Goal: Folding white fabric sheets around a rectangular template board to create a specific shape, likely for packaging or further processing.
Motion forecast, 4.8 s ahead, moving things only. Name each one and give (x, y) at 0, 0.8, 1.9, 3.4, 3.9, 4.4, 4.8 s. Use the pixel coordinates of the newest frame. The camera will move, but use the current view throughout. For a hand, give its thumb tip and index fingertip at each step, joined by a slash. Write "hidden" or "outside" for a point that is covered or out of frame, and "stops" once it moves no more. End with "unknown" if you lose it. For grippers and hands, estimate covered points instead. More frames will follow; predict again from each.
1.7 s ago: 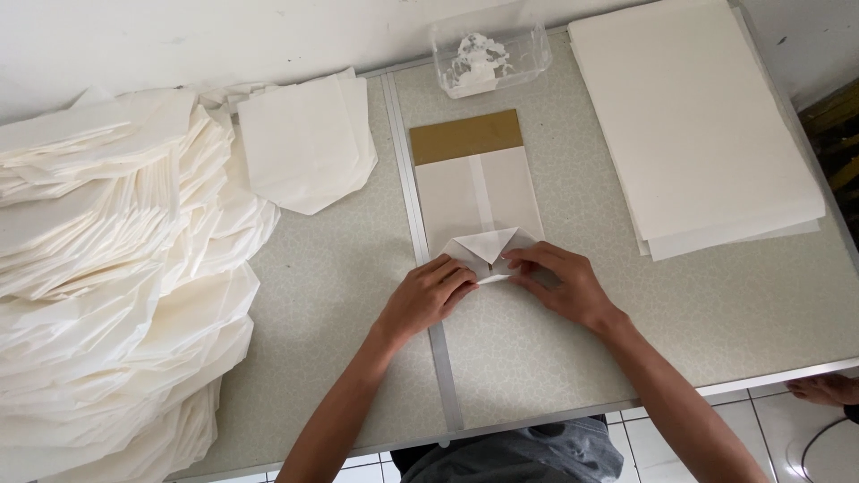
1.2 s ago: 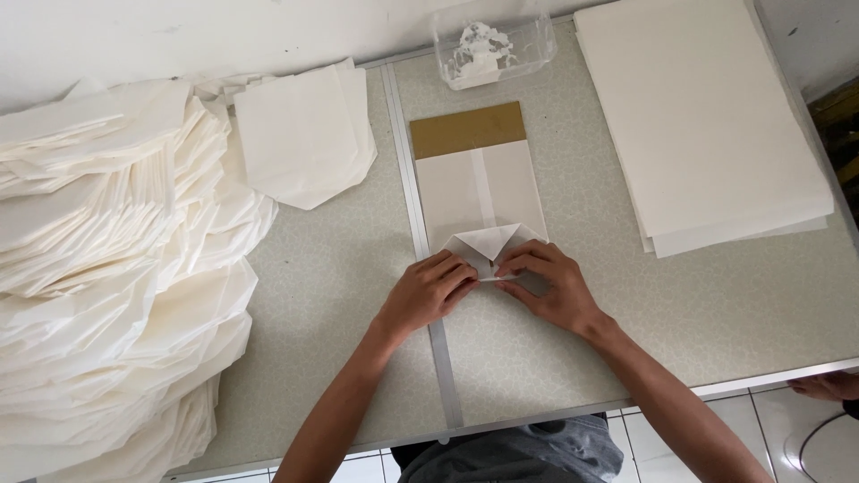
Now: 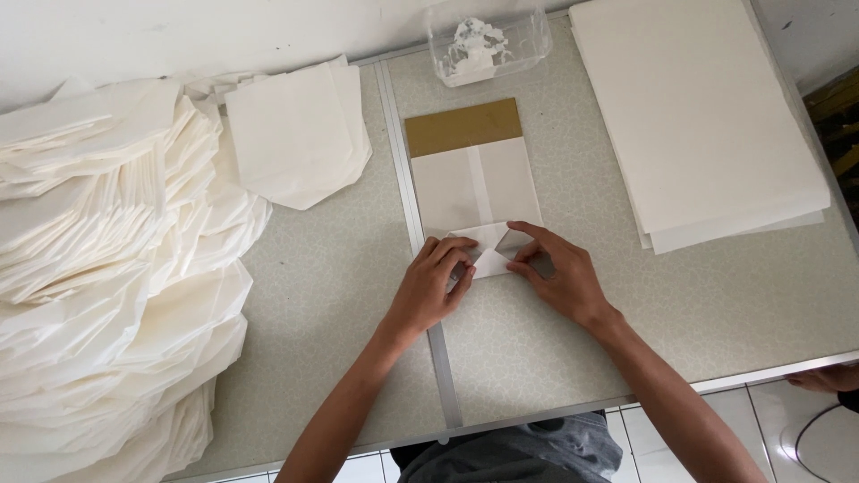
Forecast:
left hand: (474, 268)/(469, 270) (479, 259)/(471, 264) (466, 281)/(456, 281) (474, 271)/(461, 273) (478, 268)/(463, 270) (478, 266)/(463, 267) (483, 255)/(465, 261)
right hand: (511, 267)/(509, 224) (509, 260)/(509, 224) (516, 273)/(505, 241) (516, 262)/(514, 217) (512, 259)/(512, 214) (505, 260)/(508, 215) (498, 252)/(503, 212)

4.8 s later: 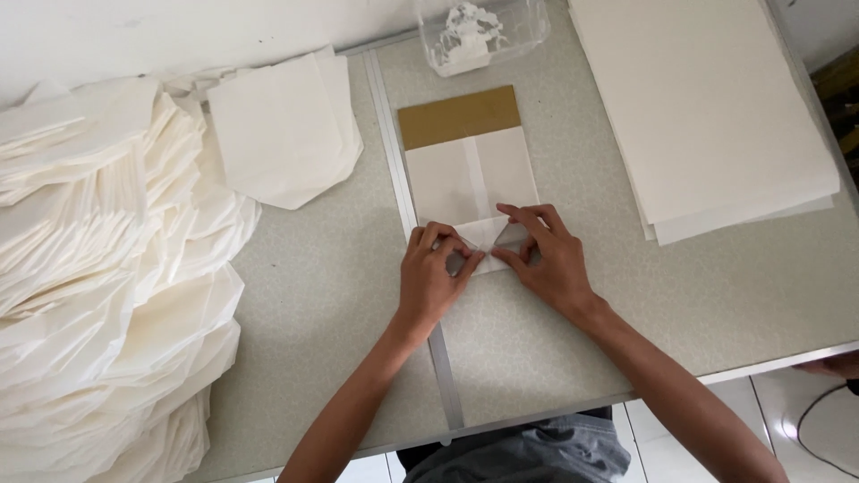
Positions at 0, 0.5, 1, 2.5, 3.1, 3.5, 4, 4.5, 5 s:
left hand: (481, 253)/(463, 259) (477, 251)/(464, 256) (479, 258)/(468, 251) (486, 247)/(472, 218) (493, 244)/(478, 230) (486, 244)/(478, 231) (486, 240)/(478, 230) (485, 254)/(478, 237) (458, 269)/(466, 225)
right hand: (497, 250)/(501, 208) (501, 246)/(503, 205) (497, 252)/(496, 213) (506, 253)/(507, 205) (506, 254)/(504, 213) (509, 251)/(504, 214) (522, 251)/(495, 239) (503, 256)/(510, 195) (523, 254)/(514, 197)

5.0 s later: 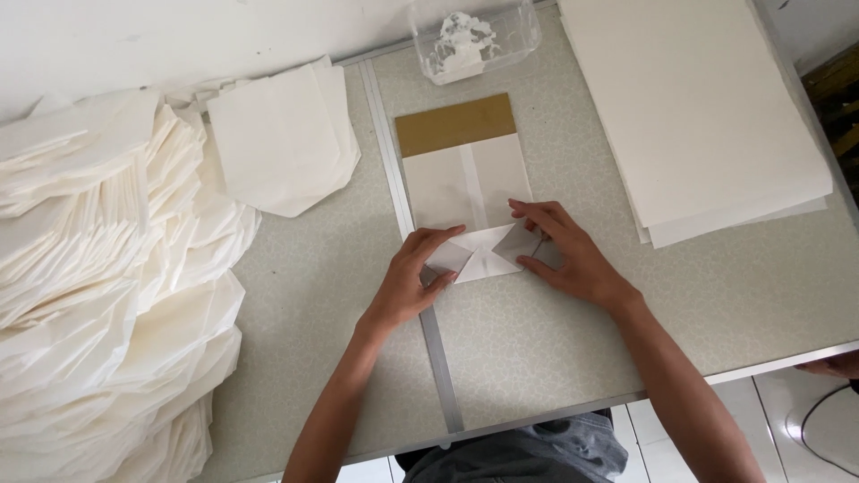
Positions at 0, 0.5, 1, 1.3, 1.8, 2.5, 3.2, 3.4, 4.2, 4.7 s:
white folded paper bag: (472, 208) (473, 211) (473, 212) (474, 209) (472, 212) (475, 210) (466, 206) (464, 210) (453, 225) (456, 221)
yellow-brown cardboard template: (455, 125) (455, 125) (455, 125) (455, 125) (455, 125) (455, 125) (455, 125) (455, 125) (421, 133) (435, 126)
left hand: (455, 274)/(462, 230) (454, 287)/(462, 219) (434, 264)/(455, 236) (429, 270)/(457, 240) (442, 284)/(467, 275) (477, 219)/(460, 192) (472, 225)/(438, 183) (458, 232)/(415, 195) (419, 221)/(403, 207) (412, 222)/(411, 213)
right hand: (519, 258)/(509, 202) (522, 276)/(502, 211) (535, 248)/(515, 202) (538, 249)/(512, 208) (530, 237)/(519, 205) (501, 260)/(499, 209) (487, 209)/(499, 162) (489, 210)/(500, 163) (505, 215)/(579, 138) (516, 204)/(530, 151)

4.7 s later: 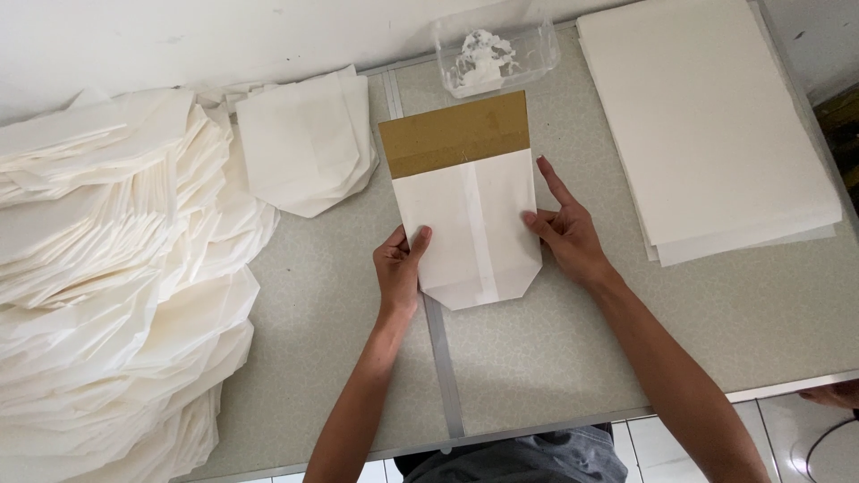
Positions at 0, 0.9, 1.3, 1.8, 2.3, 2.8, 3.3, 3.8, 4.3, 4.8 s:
white folded paper bag: (470, 228) (477, 211) (476, 211) (504, 240) (501, 225) (485, 232) (485, 227) (563, 199) (690, 120) (504, 198)
yellow-brown cardboard template: (455, 136) (472, 108) (469, 107) (432, 193) (402, 225) (401, 260) (403, 258) (433, 239) (463, 231) (474, 275)
left hand: (427, 227)/(425, 218) (439, 227)/(442, 233) (438, 229)/(445, 235) (377, 225)/(392, 210) (401, 230)/(389, 258) (396, 223)/(398, 240) (396, 219)/(396, 238) (387, 217)/(386, 225) (413, 227)/(359, 189) (458, 261)/(447, 211)
right hand: (530, 215)/(545, 164) (542, 211)/(548, 172) (517, 231)/(533, 171) (549, 222)/(569, 150) (577, 193)/(586, 154) (566, 187)/(563, 154) (565, 192)/(574, 158) (632, 167)/(654, 126) (768, 183)/outside (485, 255)/(488, 209)

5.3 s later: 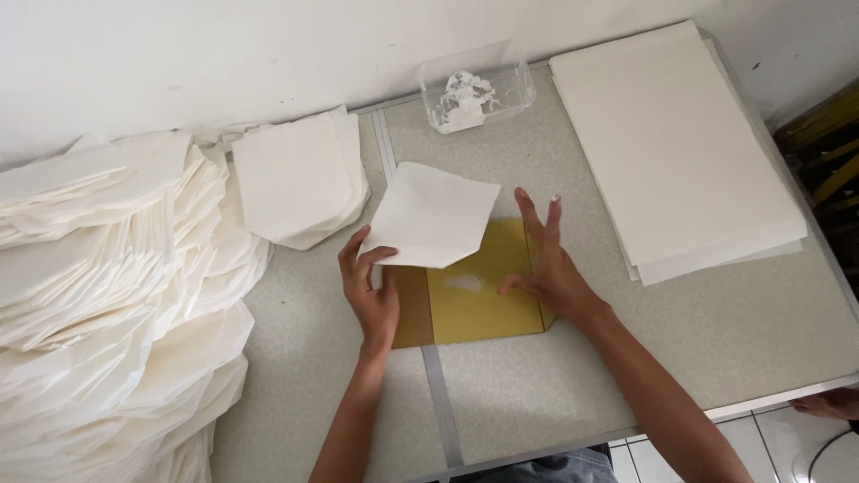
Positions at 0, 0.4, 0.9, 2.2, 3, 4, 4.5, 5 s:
white folded paper bag: (429, 217) (439, 224) (456, 222) (457, 231) (453, 231) (454, 232) (449, 232) (449, 227)
yellow-brown cardboard template: (470, 284) (468, 284) (502, 239) stops
left hand: (386, 262)/(393, 256) (383, 258)/(386, 252) (403, 259)/(406, 252) (465, 295)/(463, 294) stops
right hand: (489, 285)/(541, 185) (490, 265)/(529, 185) (492, 263)/(492, 243) (476, 287)/(471, 285) (477, 286)/(470, 285) (473, 290)/(467, 286) (472, 291)/(463, 272) (480, 278)/(470, 259)

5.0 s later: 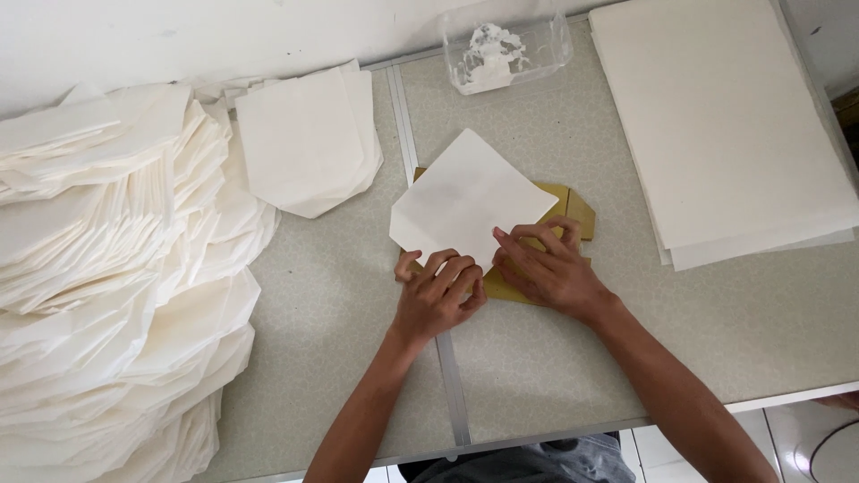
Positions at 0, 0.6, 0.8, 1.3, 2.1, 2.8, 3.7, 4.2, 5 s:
white folded paper bag: (468, 201) (468, 204) (469, 204) (461, 219) (453, 228) (459, 216) (464, 210) (453, 216) (501, 258)
left hand: (478, 275)/(480, 275) (477, 270)/(484, 273) (481, 272)/(484, 273) (477, 284)/(475, 296) (473, 290)/(469, 301) (474, 276)/(475, 281) (486, 280)/(485, 278) (479, 281)/(482, 283) (440, 322)/(439, 323)
right hand: (500, 258)/(491, 237) (496, 262)/(488, 254) (498, 263)/(490, 253) (506, 254)/(499, 252) (542, 212)/(546, 180) (564, 196)/(568, 180) (495, 272)/(487, 272) (496, 274)/(491, 261) (549, 213)/(552, 184)

